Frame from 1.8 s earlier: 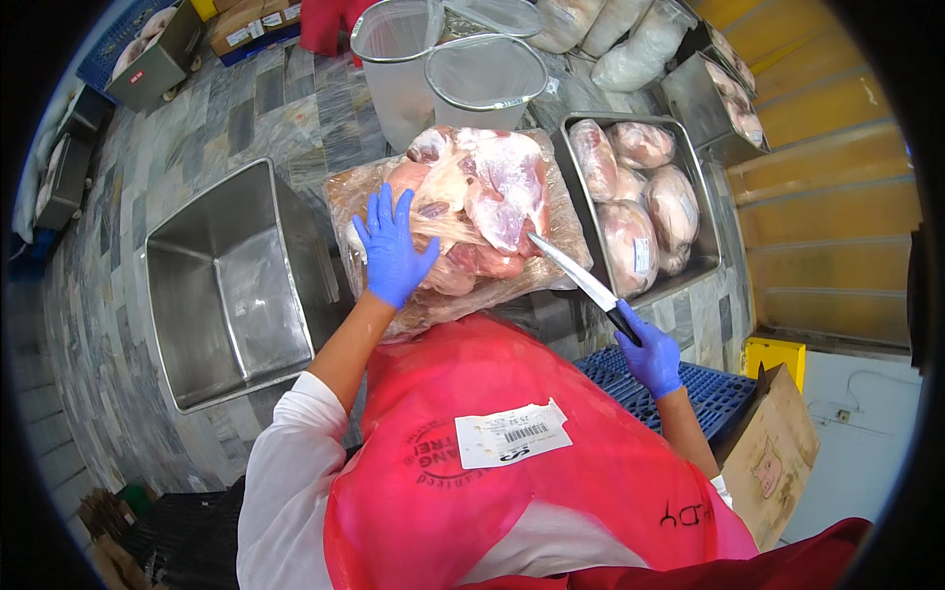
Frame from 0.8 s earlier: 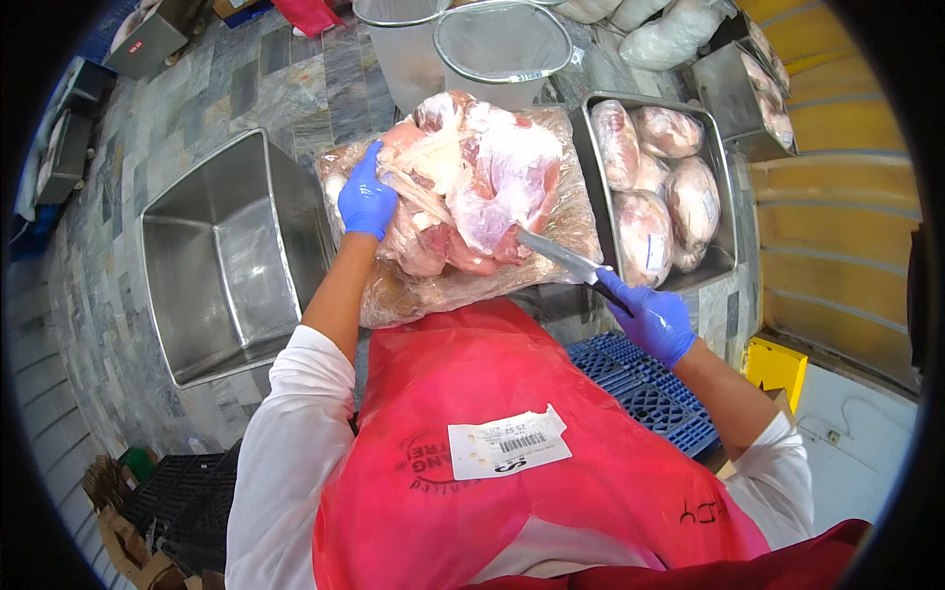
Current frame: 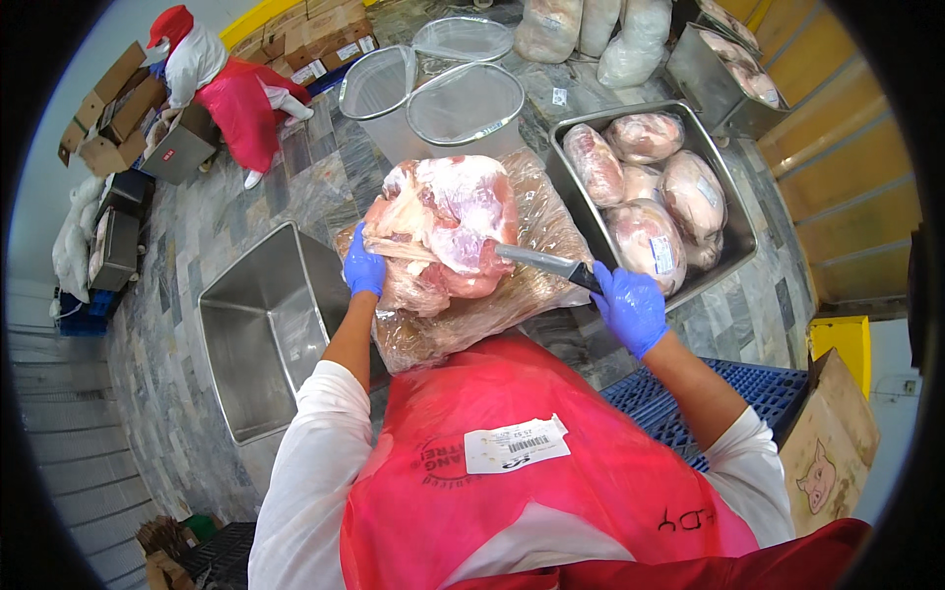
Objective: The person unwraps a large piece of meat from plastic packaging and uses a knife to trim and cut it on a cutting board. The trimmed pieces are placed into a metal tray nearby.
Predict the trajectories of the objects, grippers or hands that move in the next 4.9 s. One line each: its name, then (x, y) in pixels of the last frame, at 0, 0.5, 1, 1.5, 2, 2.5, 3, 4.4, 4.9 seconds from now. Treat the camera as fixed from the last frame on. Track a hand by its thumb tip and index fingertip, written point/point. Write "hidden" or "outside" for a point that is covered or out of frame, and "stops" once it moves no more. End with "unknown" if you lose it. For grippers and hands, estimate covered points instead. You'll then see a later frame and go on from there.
large raw pork leg: (442, 230) (451, 231) (447, 243) (447, 238) (450, 239) (453, 235) (433, 234) (451, 247) (458, 244)
black-handled butcher knife: (560, 267) (568, 261) (549, 298) (544, 297) (551, 299) (566, 293) (566, 303) (570, 305) (585, 290)
left hand: (370, 246)/(362, 220) (377, 234)/(371, 213) (375, 234)/(372, 218) (375, 234)/(372, 213) (377, 231)/(375, 212) (384, 226)/(381, 208) (456, 286)/(463, 232) (483, 211)/(462, 187) (462, 192)/(424, 159)
right hand: (595, 297)/(596, 267) (607, 280)/(611, 258) (571, 312)/(581, 303) (557, 317)/(565, 318) (551, 331)/(560, 335) (593, 335)/(604, 331) (590, 351)/(603, 347) (604, 353)/(614, 334) (615, 335)/(623, 317)

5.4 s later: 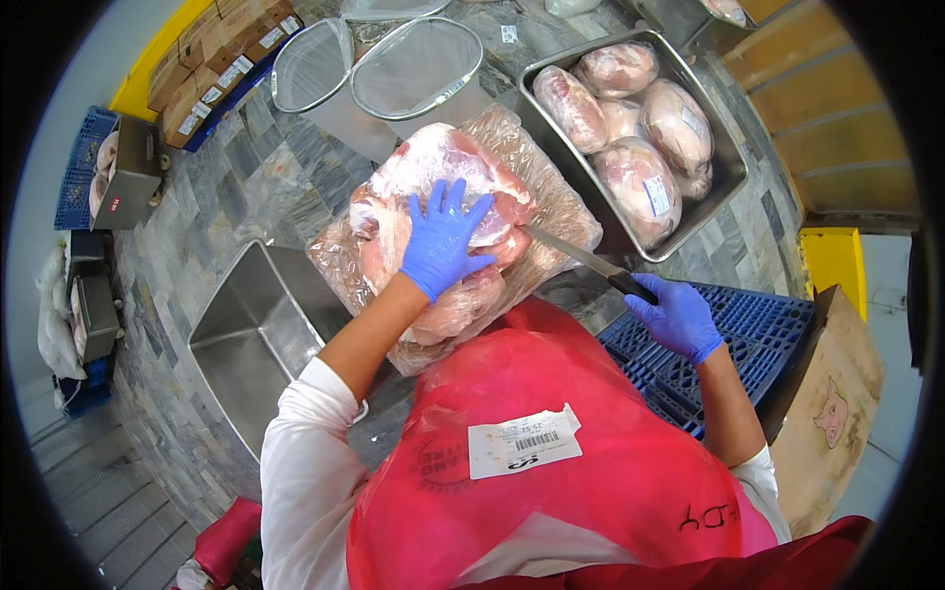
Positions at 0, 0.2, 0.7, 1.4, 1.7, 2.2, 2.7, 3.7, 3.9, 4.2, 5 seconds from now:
black-handled butcher knife: (594, 261) (591, 261) (590, 260) (565, 276) (557, 279) (585, 262) (583, 248) (548, 258) (563, 251) (552, 247) (542, 233)
left hand: (493, 251)/(483, 191) (486, 234)/(481, 196) (468, 163)/(449, 143) (467, 160)/(448, 143) (464, 157)/(449, 143) (452, 191)/(439, 143) (449, 188)/(427, 141) (439, 180)/(405, 138) (440, 183)/(405, 143) (441, 182)/(402, 142) (426, 171)/(380, 146)
right hand: (631, 301)/(636, 280) (628, 300)/(631, 283) (625, 300)/(626, 286) (587, 320)/(596, 299) (574, 323)/(584, 301) (619, 297)/(625, 284) (620, 283)/(628, 270) (568, 306)/(580, 278) (595, 302)/(594, 269) (583, 305)/(579, 274) (575, 283)/(568, 251)

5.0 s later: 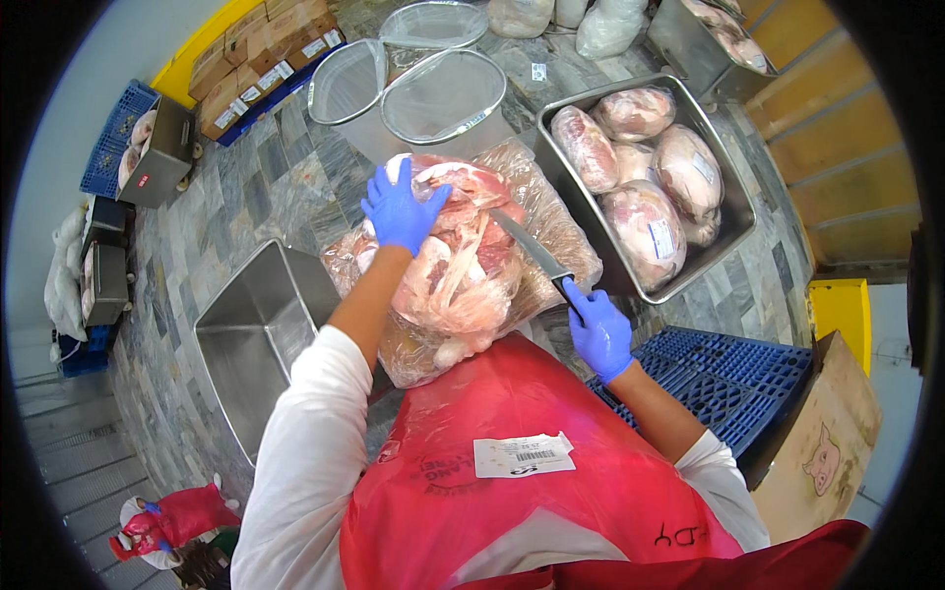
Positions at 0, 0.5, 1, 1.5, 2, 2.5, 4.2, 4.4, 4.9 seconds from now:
large raw pork leg: (452, 254) (445, 255) (447, 260) (442, 259) (434, 256) (434, 262) (436, 273) stops
black-handled butcher knife: (545, 261) (523, 212) (492, 172) (571, 206) (566, 215) (541, 207) (558, 216) (558, 223) (559, 227)
left hand: (445, 191)/(406, 162) (486, 228)/(473, 219) (476, 228)/(472, 221) (478, 214)/(459, 217) (453, 213)/(445, 217) (464, 227)/(457, 230) (400, 285)/(406, 291) (359, 280)/(365, 289) (411, 261)/(409, 245)
right hand: (572, 313)/(568, 280) (553, 223)/(549, 217) (503, 144)/(505, 140) (609, 234)/(594, 216) (602, 242)/(584, 226) (576, 213)/(565, 206) (586, 221)/(586, 209) (594, 235)/(594, 221) (596, 245)/(595, 232)

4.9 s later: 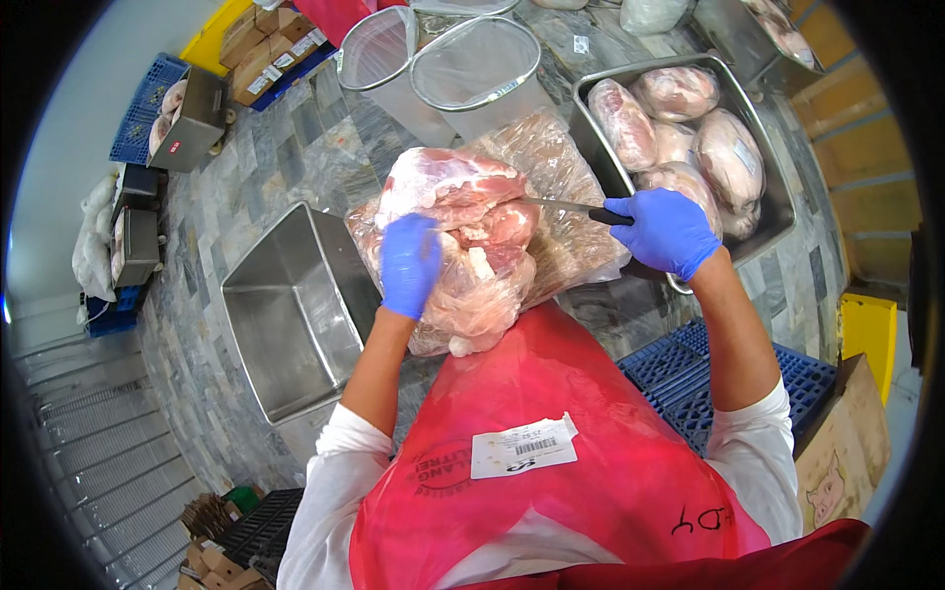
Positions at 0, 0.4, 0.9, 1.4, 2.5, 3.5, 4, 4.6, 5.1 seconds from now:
large raw pork leg: (456, 246) (452, 245) (450, 245) (451, 245) (452, 239) (452, 235) (463, 226) stops
black-handled butcher knife: (579, 208) (579, 217) (580, 221) (586, 233) (593, 266) (525, 237) (491, 237) (537, 242) (529, 254)
left hand: (427, 235)/(425, 218) (453, 229)/(451, 224) (434, 222)/(432, 224) (408, 223)/(413, 225) (408, 259)/(380, 236) (410, 251)/(373, 217) (402, 236)/(374, 221) (394, 229)/(378, 210) (388, 222)/(377, 206)
right hand: (617, 229)/(617, 216) (612, 241)/(619, 232) (613, 251)/(617, 239) (620, 262)/(619, 249) (629, 304)/(627, 275) (594, 263)/(564, 240) (558, 249)/(531, 233) (599, 268)/(566, 244) (582, 293)/(560, 264)

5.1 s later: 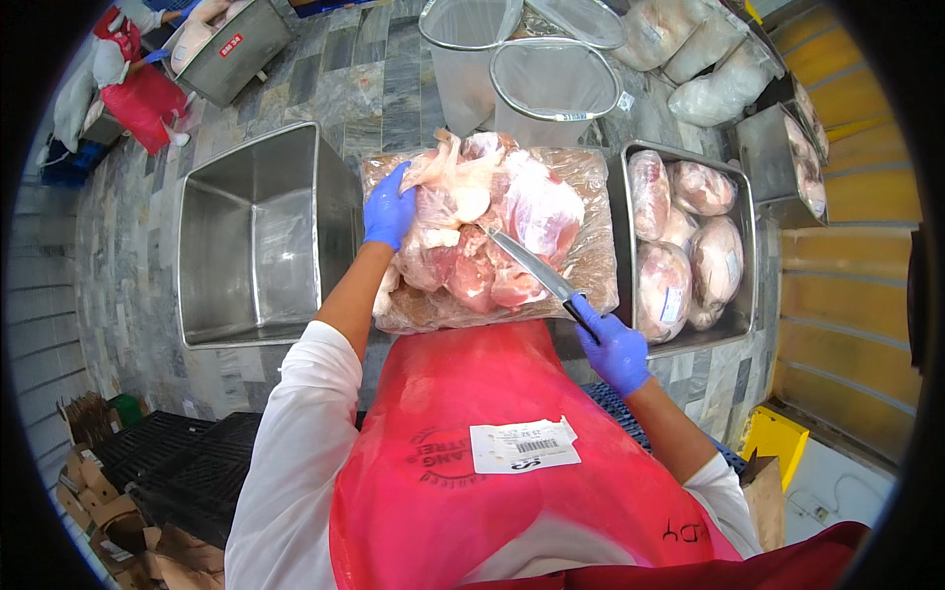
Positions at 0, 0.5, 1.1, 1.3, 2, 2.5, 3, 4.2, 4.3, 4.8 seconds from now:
black-handled butcher knife: (548, 277) (571, 247) (579, 240) (573, 252) (564, 250) (589, 206) (549, 239) (593, 298) (602, 290) (578, 287)
left hand: (411, 186)/(406, 165) (426, 182)/(420, 158) (422, 189)/(418, 164) (418, 186)/(416, 160) (415, 181)/(411, 159) (424, 182)/(420, 157) (413, 184)/(407, 161) (479, 165)/(480, 168) (485, 166)/(485, 169) (479, 217)/(464, 170)
right hand: (581, 330)/(576, 298) (618, 293)/(612, 259) (623, 279)/(608, 247) (610, 296)/(601, 269) (592, 315)/(598, 284) (638, 239)/(620, 212) (564, 286)/(566, 259) (603, 362)/(614, 332) (612, 353)/(624, 321) (606, 345)/(606, 309)

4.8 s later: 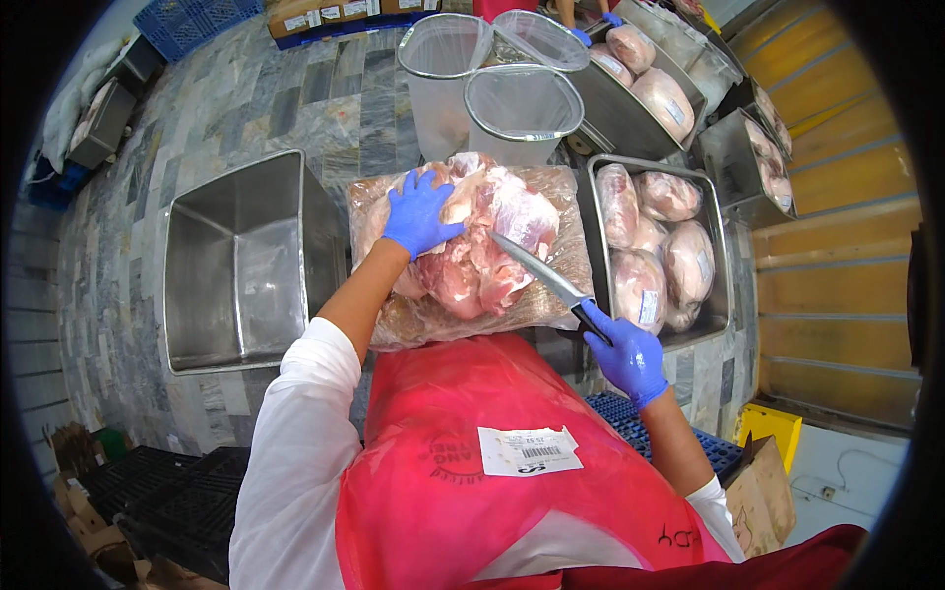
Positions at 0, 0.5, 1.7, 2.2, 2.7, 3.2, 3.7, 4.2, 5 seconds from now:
large raw pork leg: (465, 236) (471, 235) (461, 236) (460, 233) (465, 233) (445, 214) (444, 220) (444, 223) (459, 223)
black-handled butcher knife: (560, 285) (545, 270) (527, 269) (529, 266) (532, 258) (523, 239) (460, 165) (447, 166) (541, 262)
left hand: (462, 229)/(447, 187) (448, 204)/(437, 181) (421, 187)/(411, 162) (434, 239)/(395, 183) (445, 251)/(403, 181) (484, 283)/(463, 227) (499, 278)/(502, 249) (481, 283)/(493, 253) (445, 224)/(443, 215)
right hand: (591, 338)/(587, 303) (580, 318)/(570, 280) (550, 315)/(549, 287) (562, 310)/(555, 277) (552, 291)/(545, 264) (563, 275)/(545, 247) (471, 144)/(469, 141) (456, 128)/(453, 121) (574, 307)/(575, 277)

